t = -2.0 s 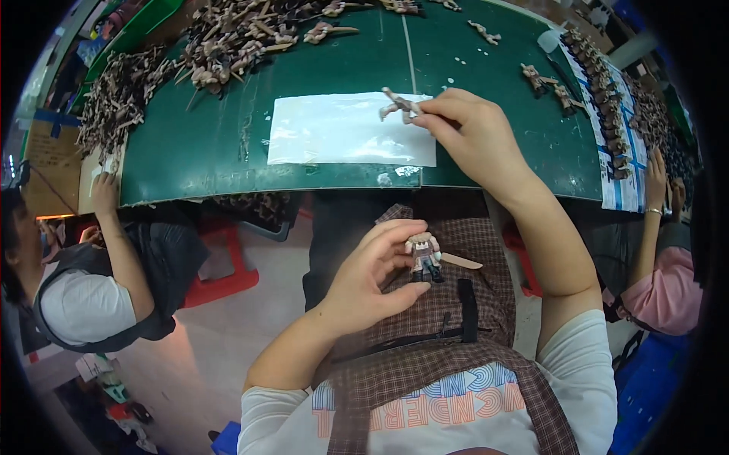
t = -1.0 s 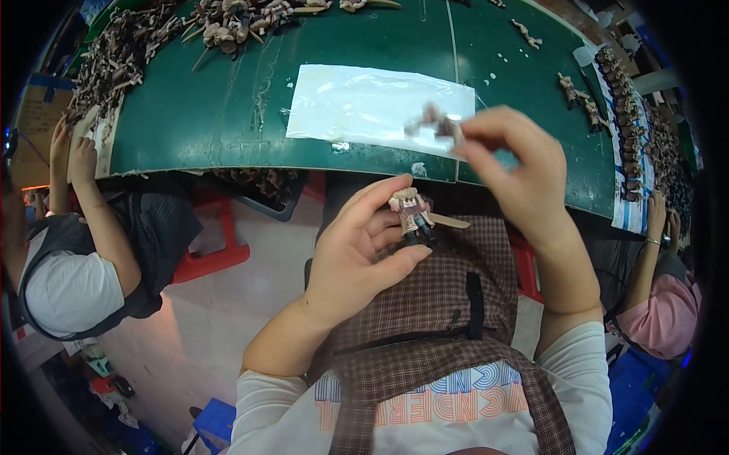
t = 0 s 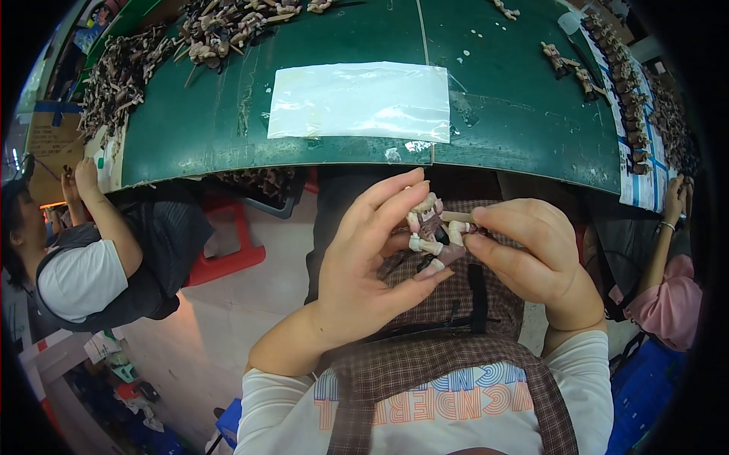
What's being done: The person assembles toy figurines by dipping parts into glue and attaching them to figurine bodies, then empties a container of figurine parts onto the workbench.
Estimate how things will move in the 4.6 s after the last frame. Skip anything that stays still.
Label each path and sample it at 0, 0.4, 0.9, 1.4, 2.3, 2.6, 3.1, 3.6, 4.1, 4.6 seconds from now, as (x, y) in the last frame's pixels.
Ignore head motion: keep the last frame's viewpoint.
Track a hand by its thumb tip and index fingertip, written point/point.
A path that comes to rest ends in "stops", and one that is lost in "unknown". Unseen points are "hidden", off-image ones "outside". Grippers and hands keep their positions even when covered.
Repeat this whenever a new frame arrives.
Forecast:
figurine body with sword: (426, 216) (415, 226) (410, 201) (429, 196) (450, 178) (447, 198) (458, 192) (431, 237) (456, 238) (398, 208)
figurine arms piece: (444, 249) (427, 255) (406, 222) (425, 208) (458, 195) (455, 215) (471, 219) (442, 290) (462, 275) (410, 231)
white wiping cloth: hidden hidden hidden hidden outside outside (613, 134) (456, 242) (524, 218) (595, 168)
left hand: (436, 274)/(425, 180) (409, 267)/(410, 192) (394, 216)/(400, 179) (421, 200)/(423, 170) (440, 188)/(437, 148) (437, 210)/(442, 168) (449, 225)/(463, 163) (436, 277)/(441, 229) (446, 275)/(457, 217) (391, 230)/(391, 182)
right hand: (479, 256)/(477, 236) (472, 265)/(466, 243) (422, 245)/(427, 198) (452, 214)/(459, 179) outside outside (642, 130)/(644, 115) (452, 280)/(456, 259) (531, 223)/(526, 205) (620, 128)/(621, 115)

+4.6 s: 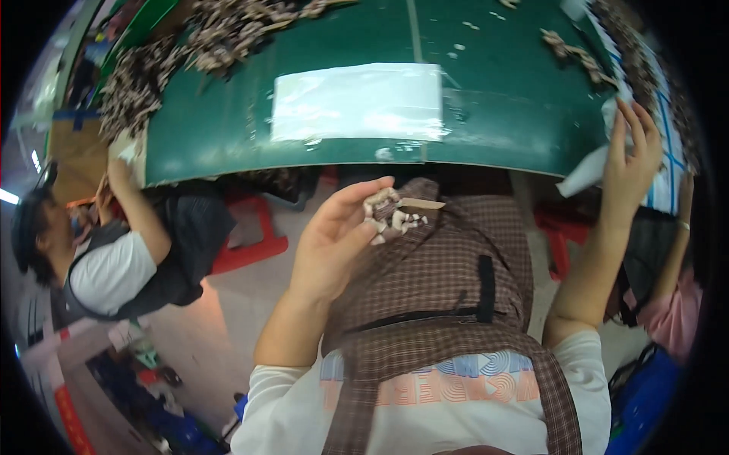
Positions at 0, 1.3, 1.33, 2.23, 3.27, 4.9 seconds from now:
figurine body with sword: (383, 207) (290, 247) (290, 249) (380, 236) hidden hidden
figurine arms piece: (394, 229) (303, 266) (302, 269) (371, 252) hidden hidden
white wiping cloth: (595, 159) (595, 113) (596, 114) (595, 137) stops
left hand: (375, 228)/(376, 182) (322, 286)/(278, 223) (322, 288)/(277, 226) (404, 288)/(393, 203) (299, 129)/(283, 117) unknown
right hand: (621, 115)/(622, 101) (597, 108)/(598, 96) (597, 107)/(597, 95) (405, 264)/(388, 243) (406, 267)/(395, 247) (560, 50)/(558, 49)

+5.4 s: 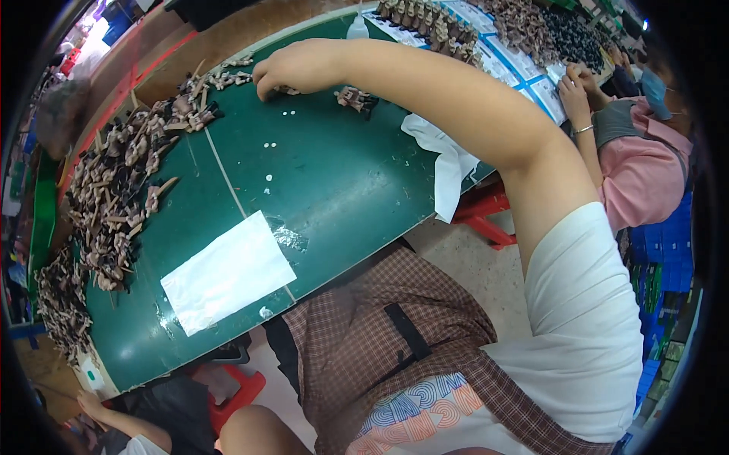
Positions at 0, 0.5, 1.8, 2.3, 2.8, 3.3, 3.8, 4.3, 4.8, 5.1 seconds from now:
figurine body with sword: (355, 99) (362, 103) (267, 371) (258, 356) (291, 357) (286, 364) (272, 348) (303, 359) hidden hidden
figurine arms piece: (285, 90) (296, 61) (187, 283) (196, 290) (311, 368) (306, 377) (278, 360) (304, 364) hidden hidden
right hand: (283, 83)/(262, 90) (304, 75)/(314, 60) (228, 254)/(230, 243) (249, 267)/(248, 255) (345, 350)/(328, 349) (345, 355)/(328, 352) (317, 353)/(290, 341) (334, 362)/(298, 348) (339, 354)/(323, 346) (405, 136)/(395, 123)

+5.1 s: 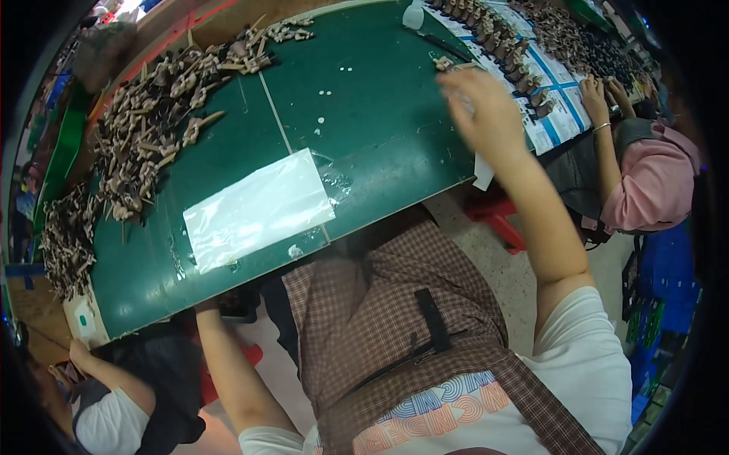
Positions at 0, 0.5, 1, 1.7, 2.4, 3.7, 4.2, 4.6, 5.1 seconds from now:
figurine body with sword: (448, 66) (332, 107) (295, 128) (322, 313) (286, 318) (297, 300) (280, 299) (283, 295) (292, 291)
figurine arms piece: (292, 34) (292, 34) (317, 46) (255, 174) (222, 201) (296, 325) (281, 320) (285, 309) (288, 307)
left hand: (219, 268)/(209, 257) (289, 313)/(278, 313) (291, 146)/(299, 100) (348, 336)/(328, 278) (311, 337)/(281, 282) (343, 326)/(289, 264) (283, 307)/(275, 265) (283, 299)/(276, 265) (285, 296)/(287, 264)
right hand: (450, 99)/(442, 86) (362, 73)/(357, 73) (323, 57)/(338, 49) (292, 164)/(293, 155) (257, 181)/(261, 171) (365, 289)/(346, 285) (339, 295)/(317, 287) (332, 290)/(305, 280) (335, 294)/(300, 277)

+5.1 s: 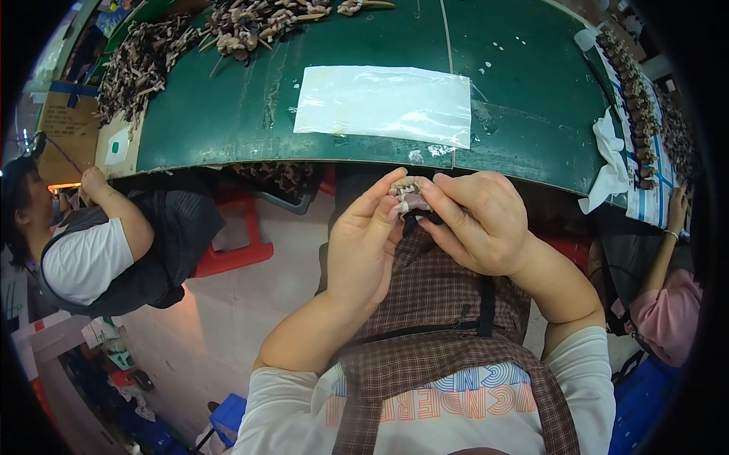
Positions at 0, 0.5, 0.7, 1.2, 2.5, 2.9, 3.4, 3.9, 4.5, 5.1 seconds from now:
figurine body with sword: (408, 193) (415, 201) (416, 211) (293, 196) hidden hidden hidden hidden hidden hidden
figurine arms piece: (412, 202) (418, 205) (418, 205) (288, 197) hidden hidden hidden hidden hidden hidden
figurine body with sword: hidden hidden hidden hidden hidden hidden (505, 75) (506, 103) (513, 148) (526, 146)
figurine body with sword: hidden hidden hidden hidden hidden hidden hidden (569, 141) (557, 151) (553, 154)
left hand: (387, 197)/(398, 170) (394, 201)/(409, 178) (400, 205)/(415, 181) (276, 202)/(273, 186) unknown
right hand: (432, 223)/(426, 184) (437, 222)/(430, 188) (437, 222)/(428, 191) (428, 269)/(419, 247) outside outside (525, 104)/(528, 75) (556, 154)/(572, 123) (550, 189)/(566, 146) (558, 139)/(569, 105)

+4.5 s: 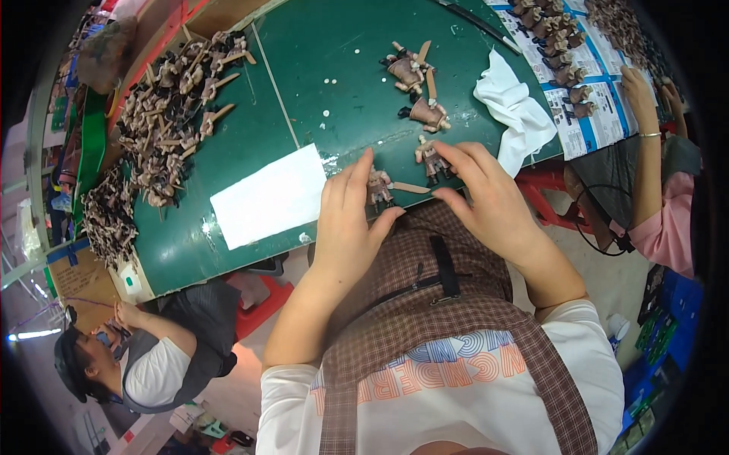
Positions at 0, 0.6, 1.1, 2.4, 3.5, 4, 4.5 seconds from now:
figurine body with sword: (426, 114) (430, 111) (454, 117) stops
black plastic bin of figurine parts: hidden hidden hidden outside outside (246, 83) hidden
left hand: (390, 213)/(370, 152) (391, 110)/(405, 77) outside outside outside (208, 332)/(141, 300) unknown
right hand: (442, 197)/(440, 148) (441, 131)/(435, 89) unknown

